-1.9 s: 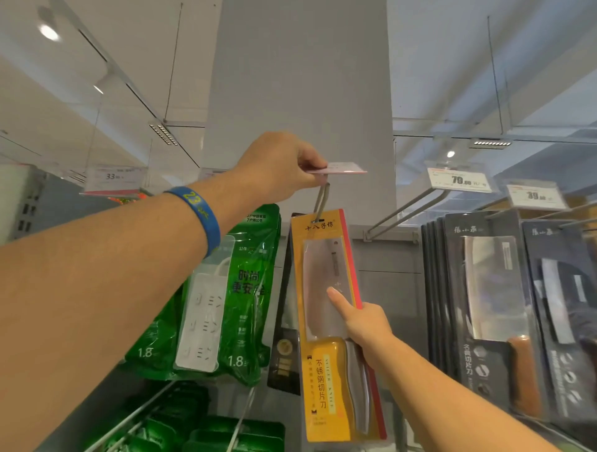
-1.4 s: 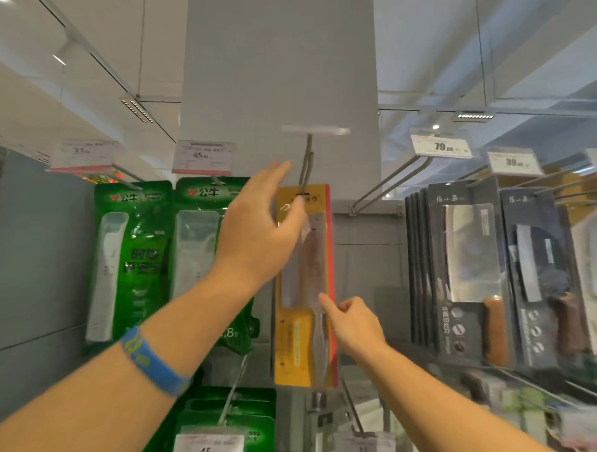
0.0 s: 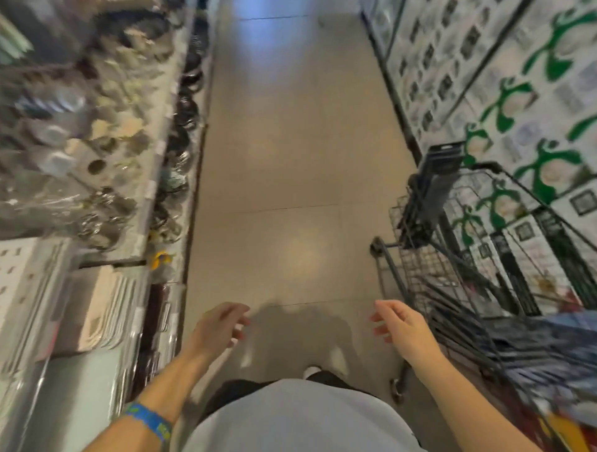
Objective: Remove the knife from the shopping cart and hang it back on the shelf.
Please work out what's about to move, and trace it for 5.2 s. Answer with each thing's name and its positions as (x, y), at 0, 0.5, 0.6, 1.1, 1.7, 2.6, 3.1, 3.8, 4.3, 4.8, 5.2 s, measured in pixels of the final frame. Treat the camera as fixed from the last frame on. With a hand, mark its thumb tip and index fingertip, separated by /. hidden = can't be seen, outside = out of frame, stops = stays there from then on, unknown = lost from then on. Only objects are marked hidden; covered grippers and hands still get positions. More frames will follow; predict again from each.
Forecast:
cleaver in black package: hidden hidden hidden hidden hidden hidden hidden outside (520, 147) (540, 156) outside
cleaver in black package: hidden (479, 304) (479, 304) (479, 304) (479, 304) (472, 305) (544, 263) (562, 184) (542, 218) (571, 232) outside
left hand: (241, 310)/(249, 313) (316, 228)/(321, 235) (336, 208)/(339, 216) (417, 197)/(416, 205) (458, 198)/(455, 207) (490, 204)/(485, 214) (512, 205)/(523, 204) outside/(581, 169) (533, 133)/(513, 143) (561, 141)/(529, 155) outside/(588, 215)
right hand: (378, 302)/(371, 312) (427, 266)/(412, 273) (442, 256)/(426, 260) (517, 270)/(501, 268) (504, 310)/(534, 324) (509, 318)/(509, 319) outside/(589, 244) outside (587, 196)/(586, 205) outside outside

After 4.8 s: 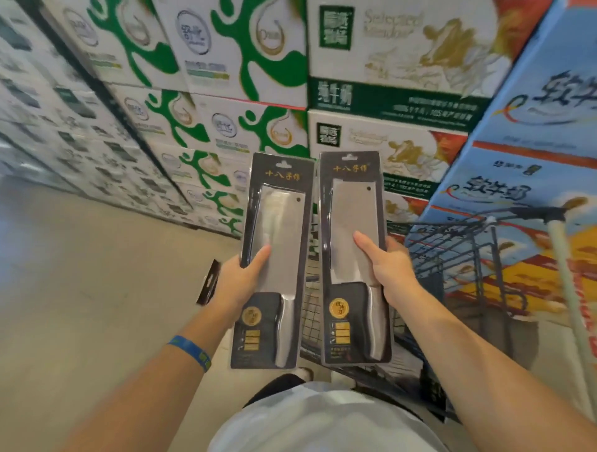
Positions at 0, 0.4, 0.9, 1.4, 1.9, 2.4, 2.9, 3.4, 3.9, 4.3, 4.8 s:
cleaver in black package: (274, 261) (367, 270) outside hidden hidden hidden hidden hidden hidden hidden hidden
cleaver in black package: (354, 258) (469, 328) outside hidden hidden hidden hidden hidden hidden hidden hidden
left hand: (270, 247)/(266, 258) (374, 260)/(353, 270) outside unknown
right hand: (357, 232)/(365, 233) (494, 311)/(495, 319) outside unknown

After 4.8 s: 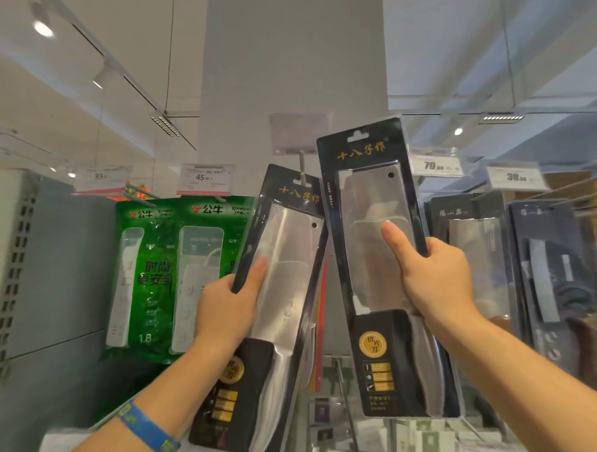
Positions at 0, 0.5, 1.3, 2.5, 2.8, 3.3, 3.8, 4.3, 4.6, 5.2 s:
cleaver in black package: (271, 308) (291, 306) (270, 315) stops
cleaver in black package: (384, 268) (388, 283) (372, 307) (286, 314) (278, 321) (265, 337) (268, 333) (292, 334) (272, 333) (282, 330)
clear plastic price tag holder: (300, 132) (300, 132) (311, 138) (292, 143) (294, 145) (289, 149) (293, 151) (296, 150) (296, 150) (298, 156)
left hand: (261, 261)/(250, 303) (286, 263)/(272, 291) (308, 142)/(294, 147) (300, 144)/(297, 150) (300, 146)/(298, 150) (301, 150)/(296, 158) (304, 151)/(300, 158) (305, 153)/(300, 159) (305, 154)/(300, 158) (303, 159)/(301, 161)
right hand: (387, 222)/(403, 264) (379, 228)/(407, 268) (362, 267)/(383, 309) (312, 262)/(348, 305) (307, 264)/(335, 306) (306, 267)/(339, 312) (311, 265)/(336, 311) (338, 269)/(344, 316) (297, 264)/(325, 302) (322, 267)/(342, 314)

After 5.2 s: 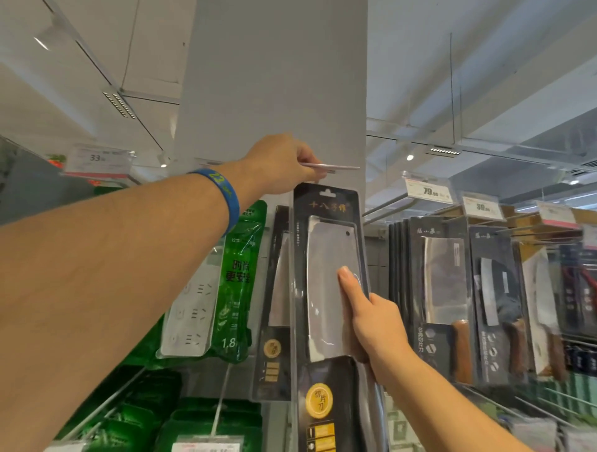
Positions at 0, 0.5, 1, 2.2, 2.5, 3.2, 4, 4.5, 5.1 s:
cleaver in black package: (336, 324) (335, 320) (309, 316) (305, 309) hidden hidden hidden hidden hidden
left hand: (326, 170)/(320, 171) (327, 167)/(321, 168) (320, 174)/(321, 166) (384, 397)/(392, 386) outside unknown
right hand: (342, 270)/(347, 314) (341, 264)/(345, 305) (317, 265)/(328, 292) (447, 440)/outside outside unknown

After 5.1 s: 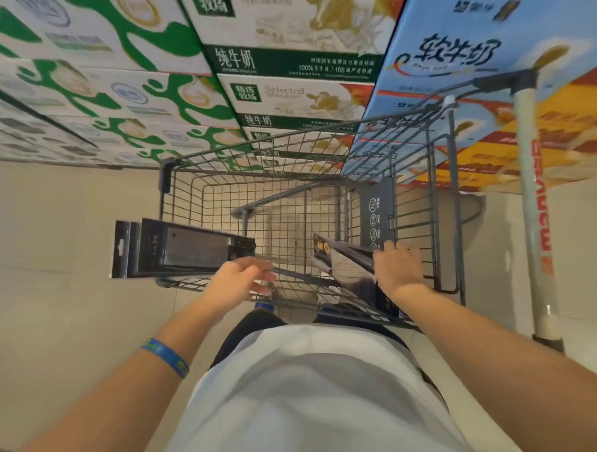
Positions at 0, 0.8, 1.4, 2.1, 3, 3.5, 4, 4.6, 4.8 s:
cleaver in black package: hidden hidden hidden (258, 152) (291, 129) outside hidden hidden hidden
cleaver in black package: (354, 270) (347, 265) (337, 217) (262, 172) (414, 191) outside hidden hidden hidden
left hand: (257, 264)/(271, 266) (248, 269)/(257, 272) (303, 236)/(292, 174) (269, 145)/(243, 152) (302, 113)/(288, 149) unknown
right hand: (383, 265)/(384, 257) (366, 261)/(371, 265) (339, 192)/(347, 194) (287, 149)/(326, 101) (427, 183)/(455, 182) unknown

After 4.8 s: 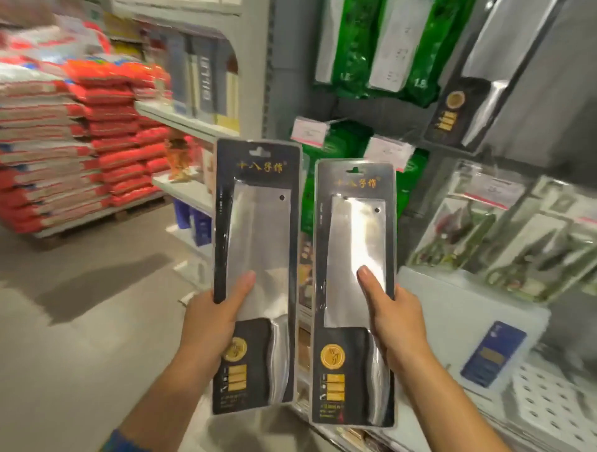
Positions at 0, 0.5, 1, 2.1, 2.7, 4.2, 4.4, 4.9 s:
cleaver in black package: (257, 277) (361, 231) (465, 107) (501, 20) (489, 44) (507, 43) (516, 19) (516, 19)
cleaver in black package: (354, 294) (451, 250) (564, 156) outside outside outside outside (557, 31)
left hand: (256, 271)/(256, 279) (361, 233)/(353, 233) (450, 97)/(435, 96) (501, 3)/(477, 24) (497, 22)/(474, 41) (510, 16)/(474, 28) outside outside
right hand: (365, 270)/(360, 282) (455, 249)/(452, 262) outside/(590, 160) outside outside outside outside outside/(590, 36)

